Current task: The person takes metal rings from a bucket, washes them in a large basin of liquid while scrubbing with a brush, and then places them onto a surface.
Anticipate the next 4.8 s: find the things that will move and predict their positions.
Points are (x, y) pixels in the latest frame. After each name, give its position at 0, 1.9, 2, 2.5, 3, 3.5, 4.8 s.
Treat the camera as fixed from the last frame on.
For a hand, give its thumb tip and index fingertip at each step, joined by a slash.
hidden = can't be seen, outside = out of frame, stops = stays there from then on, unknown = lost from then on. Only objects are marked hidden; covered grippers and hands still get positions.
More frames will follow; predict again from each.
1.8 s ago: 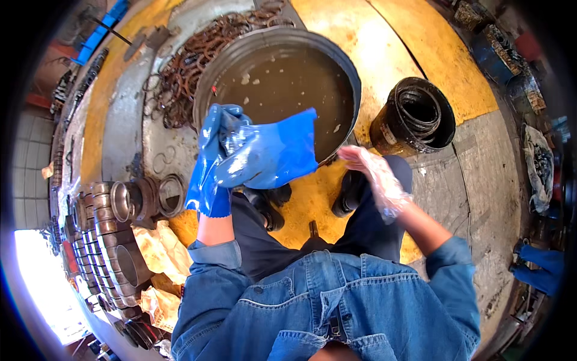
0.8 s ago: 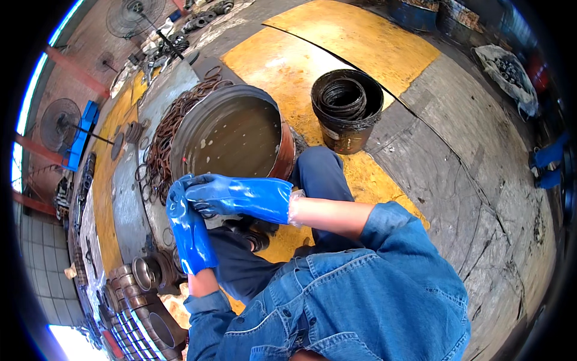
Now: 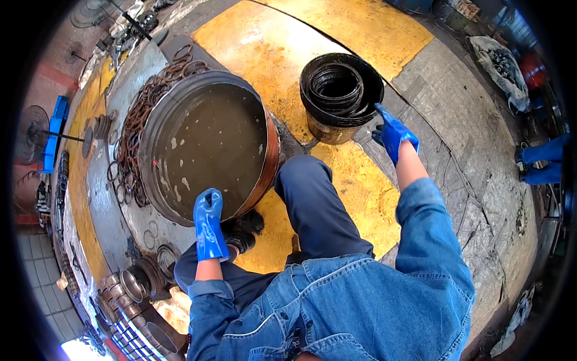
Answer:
bunch of large metal rings: (335, 87) (350, 114) (357, 112) (348, 42) (211, 131) (209, 153) (192, 171)
left hand: (219, 195)/(215, 192) (220, 199)/(215, 199) (221, 198)/(217, 197) (205, 176)/(210, 173) (179, 176)/(197, 167) (188, 167)/(197, 158) (179, 181)/(170, 172)
right hand: (380, 114)/(377, 108) (365, 133)/(361, 125) (366, 121)/(363, 110) (364, 30)/(360, 26) (192, 111)/(194, 110) (189, 137)/(193, 137) (197, 144)/(201, 146)

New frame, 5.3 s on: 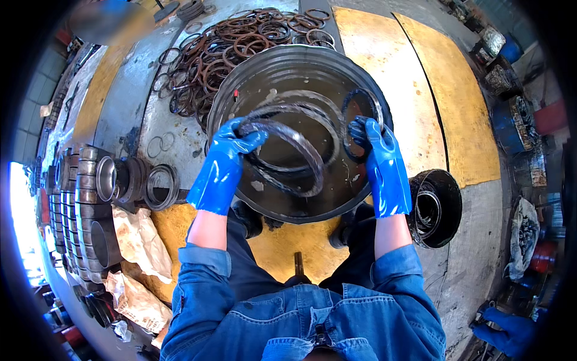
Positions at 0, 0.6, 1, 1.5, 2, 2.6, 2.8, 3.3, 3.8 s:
bunch of large metal rings: (288, 144) (257, 118) (271, 119) (284, 125) (293, 136) (296, 143) (299, 141) (302, 138) (310, 137)
small dark metal ring: (362, 125) (331, 105) hidden hidden hidden hidden hidden hidden hidden
left hand: (262, 137)/(255, 122) (225, 125)/(221, 117) (236, 122)/(237, 115) (254, 122)/(255, 117) (261, 128)/(263, 125) (265, 134)/(270, 132) (266, 129)/(276, 127) (262, 125)/(277, 120) (279, 130)/(282, 120)
right hand: (369, 121)/(359, 121) (352, 92)/(341, 93) (361, 105)/(367, 110) (354, 111)/(339, 116) (348, 122)/(334, 124) (333, 133)/(338, 129) (338, 132)/(341, 130) (348, 122)/(341, 121) (359, 115)/(346, 112)

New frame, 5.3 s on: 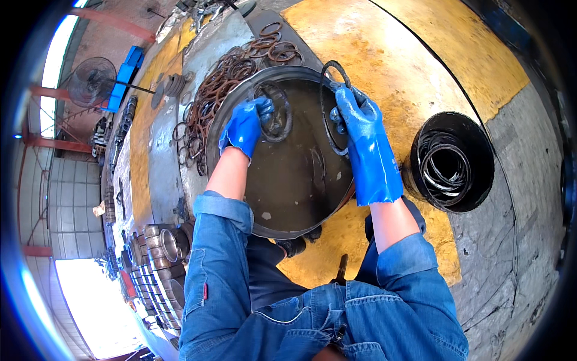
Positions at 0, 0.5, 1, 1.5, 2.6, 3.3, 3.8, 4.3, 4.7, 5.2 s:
bunch of large metal rings: (336, 108) (331, 112) (318, 115) (253, 160) (254, 182) (256, 186) (262, 179) (270, 178) (266, 177) (262, 190)
small dark metal ring: (273, 112) (290, 112) hidden hidden hidden hidden hidden hidden hidden hidden
dark metal ring: hidden hidden hidden hidden (442, 161) (300, 113) hidden hidden hidden hidden
dark metal ring: hidden hidden hidden hidden hidden hidden hidden (448, 160) (445, 158) (397, 79)
left hand: (258, 101)/(268, 99) (272, 111)/(279, 108) (280, 120)/(270, 120) (236, 138)/(261, 137) (240, 183)/(245, 178) (251, 173)/(265, 171) (255, 179)/(262, 177) (259, 177)/(263, 176) (257, 178)/(262, 177) (255, 181)/(265, 177)
right hand: (339, 88)/(334, 91) (333, 93)/(327, 92) (315, 97)/(309, 98) (258, 174)/(260, 168) (456, 163)/(461, 153) (302, 131)/(307, 126) (341, 96)/(347, 90) (445, 174)/(452, 168) (449, 165)/(453, 160) (418, 64)/(422, 71)

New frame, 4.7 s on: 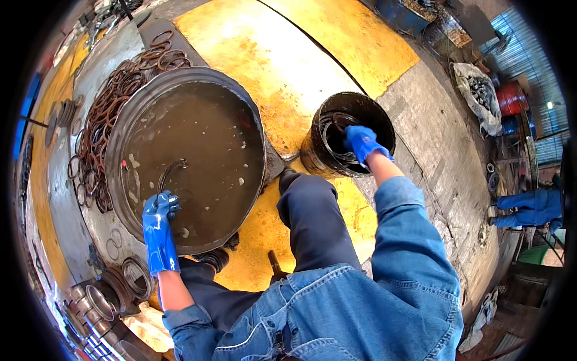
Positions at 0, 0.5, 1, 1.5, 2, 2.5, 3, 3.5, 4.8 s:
bunch of large metal rings: (173, 191) (173, 205) (187, 197) (172, 204) (165, 198) (168, 197) (168, 199) (167, 202) (187, 207)
dark metal ring: (343, 134) (300, 65) (181, 118) hidden hidden hidden hidden hidden hidden
bunch of thin metal rings: hidden (342, 137) (342, 137) (342, 137) (342, 137) (342, 137) (339, 137) (341, 138) (204, 144)
left hand: (164, 194)/(169, 193) (165, 197)/(174, 190) (181, 196)/(183, 196) (165, 195)/(171, 192) (160, 196)/(164, 193) (159, 197)/(163, 195) (160, 197)/(164, 195) (160, 199)/(163, 197) (170, 198)/(181, 190)
right hand: (349, 139)/(351, 134) (322, 50)/(323, 56) (198, 100)/(195, 104) (263, 64)/(264, 67) (374, 150)/(376, 146) (369, 164)/(367, 156) (364, 166)/(363, 157) (358, 159)/(359, 153) (208, 129)/(216, 122)

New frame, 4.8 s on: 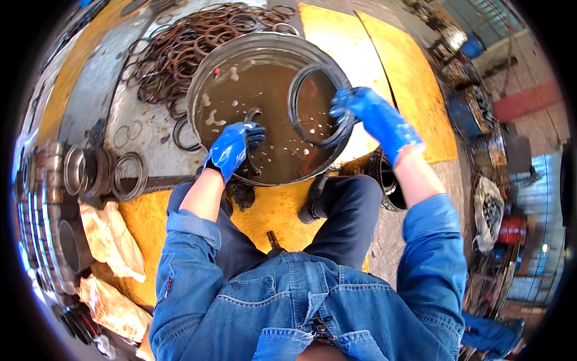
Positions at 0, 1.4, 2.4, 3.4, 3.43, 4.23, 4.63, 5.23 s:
bunch of large metal rings: (252, 142) (269, 149) (250, 147) (253, 141) (255, 140) (250, 141) (262, 139) (246, 145)
brush with red-tipped handle: (216, 72) (223, 82) (276, 112) (288, 111) (288, 112) (262, 169) (283, 155) (262, 132)
left hand: (245, 124)/(256, 125) (265, 150)/(264, 148) (252, 136)/(257, 129) (249, 139)/(250, 129) (250, 138)/(252, 128) (243, 138)/(254, 138) (252, 126)/(256, 123) (242, 145)/(247, 136)
right hand: (336, 99)/(335, 99) (212, 94)/(214, 94) (267, 114)/(262, 116) (280, 111)/(279, 118) (284, 111)/(284, 118) (250, 168)/(247, 165) (280, 153)/(281, 154) (253, 131)/(251, 134)

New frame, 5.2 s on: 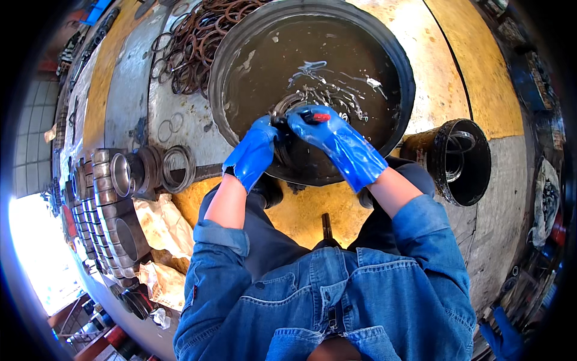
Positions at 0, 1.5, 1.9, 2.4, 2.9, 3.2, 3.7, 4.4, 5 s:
bunch of large metal rings: (290, 131) (299, 131) (317, 119) (290, 137) (287, 132) (291, 129) (315, 104) (286, 128) (289, 126)
brush with red-tipped handle: (302, 120) (333, 87) (364, 83) (302, 101) (320, 85) (329, 85) (368, 80) (322, 88) (331, 84)
left hand: (285, 132)/(291, 121) (287, 107)/(297, 115) (309, 119)/(313, 117) (285, 119)/(289, 117) (283, 122)/(286, 118) (284, 123)/(287, 119) (306, 116)/(309, 113) (281, 128)/(284, 122) (285, 126)/(288, 119)
right hand: (292, 120)/(292, 121) (319, 85)/(323, 92) (354, 83)/(361, 85) (295, 105)/(294, 103) (304, 87)/(303, 91) (314, 88)/(318, 93) (361, 76)/(365, 83) (311, 89)/(314, 92) (313, 84)/(316, 86)

